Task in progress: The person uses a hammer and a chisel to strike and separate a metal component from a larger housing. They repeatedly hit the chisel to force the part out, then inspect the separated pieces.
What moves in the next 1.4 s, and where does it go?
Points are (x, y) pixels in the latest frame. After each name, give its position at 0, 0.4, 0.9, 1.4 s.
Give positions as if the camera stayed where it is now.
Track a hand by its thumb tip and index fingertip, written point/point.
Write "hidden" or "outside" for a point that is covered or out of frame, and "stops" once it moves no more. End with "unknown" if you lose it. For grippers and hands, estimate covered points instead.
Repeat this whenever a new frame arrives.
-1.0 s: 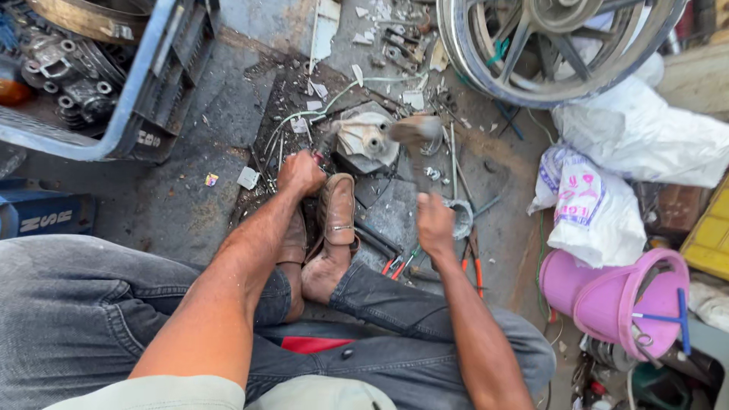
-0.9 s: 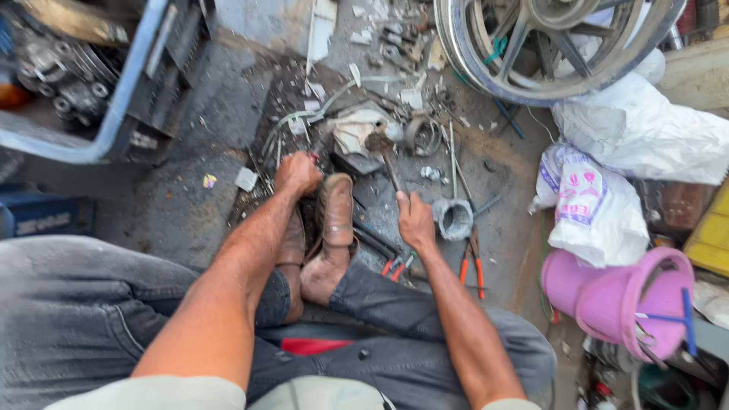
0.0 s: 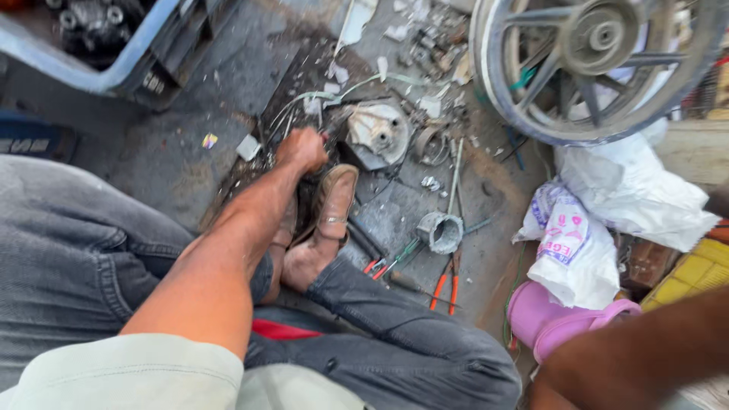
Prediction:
hammer: (396, 164) (397, 161) (630, 257) (691, 272)
left hand: (320, 149)/(313, 146) (320, 165)/(317, 161) (322, 160)/(316, 153) (323, 160)/(316, 149)
right hand: outside (402, 217)/(399, 226) (516, 192)/(500, 188) (691, 256)/(640, 238)

